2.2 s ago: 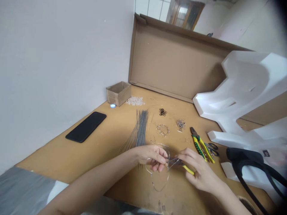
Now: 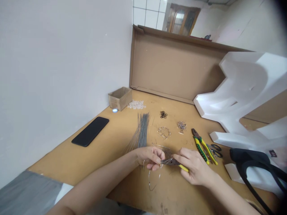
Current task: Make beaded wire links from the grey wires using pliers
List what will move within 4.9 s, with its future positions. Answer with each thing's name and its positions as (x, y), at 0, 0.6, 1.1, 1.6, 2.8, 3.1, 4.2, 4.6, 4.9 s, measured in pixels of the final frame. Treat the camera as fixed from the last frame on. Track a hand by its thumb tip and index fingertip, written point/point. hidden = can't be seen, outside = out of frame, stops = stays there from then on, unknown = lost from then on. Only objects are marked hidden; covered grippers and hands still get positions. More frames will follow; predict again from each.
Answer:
yellow-handled needle-nose pliers: (178, 164) (181, 153) (180, 155) (179, 156) (178, 145) (178, 145) (171, 149) stops
looped thin wire with beads: (155, 170) (164, 154) (162, 153) (162, 153) (166, 152) (165, 156) (159, 149) stops
left hand: (161, 163)/(161, 163) (165, 148)/(164, 150) (166, 147)/(164, 150) (167, 148)/(163, 151) (169, 151)/(168, 153) (167, 148)/(165, 152) (161, 136)/(159, 141) stops
right hand: (181, 165)/(172, 159) (184, 157)/(174, 148) (186, 161)/(175, 154) (185, 161)/(176, 153) (171, 149)/(172, 147) (173, 149)/(173, 147) (166, 158)/(164, 156) (166, 154)/(165, 156) (168, 153)/(169, 156)

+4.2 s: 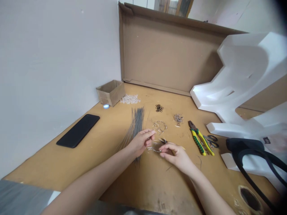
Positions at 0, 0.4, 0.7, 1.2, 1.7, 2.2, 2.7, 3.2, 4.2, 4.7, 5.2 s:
looped thin wire with beads: (155, 145) (155, 144) (157, 144) (157, 145) (161, 154) stops
left hand: (156, 132)/(154, 136) (156, 132)/(154, 136) (156, 132)/(154, 137) (156, 133)/(154, 137) (164, 145)/(162, 149) (164, 143)/(161, 148) (164, 145)/(161, 149) (165, 144)/(162, 146) (164, 144)/(161, 147) (165, 146)/(162, 148) (166, 146)/(161, 148)
right hand: (162, 153)/(160, 152) (162, 150)/(161, 151) (164, 148)/(165, 151) (164, 151)/(164, 152) (166, 146)/(167, 151) (167, 145)/(166, 149) (166, 151)/(168, 150) (169, 149)/(170, 150) (171, 145)/(168, 144) stops

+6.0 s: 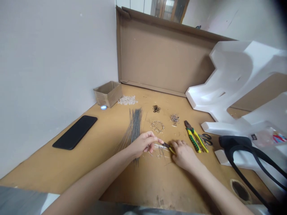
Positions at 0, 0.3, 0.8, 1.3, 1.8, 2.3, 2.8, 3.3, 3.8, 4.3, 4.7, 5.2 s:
yellow-handled needle-nose pliers: (171, 149) (178, 140) (176, 153) (175, 153) (175, 153) (176, 153) (175, 155) (175, 155) (175, 155) (175, 155) (175, 154) (179, 149)
right hand: (177, 154)/(171, 144) (181, 150)/(175, 147) (175, 158)/(172, 155) (175, 156)/(177, 161) (175, 156)/(181, 163) (176, 156)/(173, 160) (176, 159)/(173, 161) (175, 159)/(174, 163) (175, 158)/(174, 163) (175, 158)/(177, 166) (176, 157)/(176, 165) (179, 152)/(180, 147)

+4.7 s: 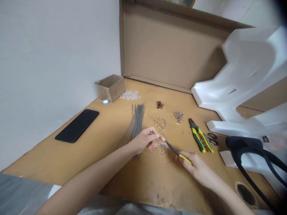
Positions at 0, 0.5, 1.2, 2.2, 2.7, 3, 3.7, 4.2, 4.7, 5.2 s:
yellow-handled needle-nose pliers: (179, 154) (183, 148) hidden (185, 152) stops
looped thin wire with beads: (159, 146) (158, 145) (158, 144) (159, 152) (159, 150) (160, 146) (160, 145) (160, 146) (161, 153) (161, 150)
left hand: (160, 135)/(156, 137) (161, 136)/(158, 139) (160, 132)/(160, 135) (165, 142)/(161, 141) (162, 139)/(161, 140) (161, 133)/(160, 136) (160, 134)/(159, 137) (160, 133)/(160, 139) (163, 140)/(162, 146) (162, 137)/(161, 142)
right hand: (179, 157)/(179, 165) (182, 151)/(183, 146) (166, 135)/(164, 136) (163, 142)/(162, 142) (165, 140)/(162, 141) (167, 140)/(163, 140) (166, 148)/(167, 149) (167, 145)/(167, 149) (168, 141)/(167, 146) (168, 141)/(167, 144)

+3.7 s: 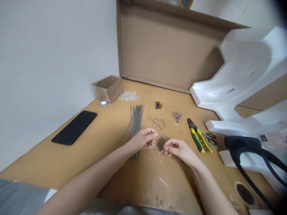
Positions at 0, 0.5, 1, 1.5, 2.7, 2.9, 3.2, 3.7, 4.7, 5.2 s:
looped thin wire with beads: (158, 146) (158, 147) (159, 154) (160, 151) (149, 134) (150, 135) (154, 139) (153, 136) (157, 142) (160, 149)
left hand: (158, 134)/(157, 138) (158, 134)/(158, 140) (161, 140)/(161, 147) (160, 138)/(160, 143) (145, 121)/(147, 123) (146, 121)/(147, 123) (151, 127)/(152, 130) (145, 121)/(147, 122) (154, 130)/(154, 134) (160, 141)/(159, 145)
right hand: (164, 148)/(165, 150) (165, 146)/(166, 149) (166, 142)/(165, 147) (167, 141)/(165, 145) (160, 152)/(160, 156) (168, 142)/(167, 140) (170, 140)/(169, 139) (137, 203)/(136, 194) (170, 147)/(169, 147) (172, 145)/(170, 145)

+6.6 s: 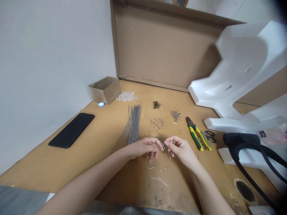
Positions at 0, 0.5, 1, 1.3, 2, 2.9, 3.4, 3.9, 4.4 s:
yellow-handled needle-nose pliers: (179, 153) (179, 153) (179, 153) (179, 153) (179, 153) (179, 153) (179, 153) (179, 153) (177, 147)
looped thin wire with beads: (161, 158) (159, 156) (159, 152) (159, 150) (159, 152) (160, 159) (158, 150) (158, 147) (155, 146)
left hand: (160, 149)/(162, 151) (160, 144)/(159, 149) (159, 142)/(158, 146) (158, 140)/(157, 145) (160, 142)/(158, 148) (162, 147)/(160, 151) (160, 142)/(158, 146) (159, 140)/(158, 143) (155, 137)/(153, 141)
right hand: (165, 142)/(165, 145) (165, 142)/(164, 142) (164, 145)/(165, 145) (163, 146)/(164, 146) (164, 142)/(164, 144) (161, 144)/(163, 149) (163, 142)/(163, 146) (172, 139)/(169, 141) (184, 152)/(178, 144)

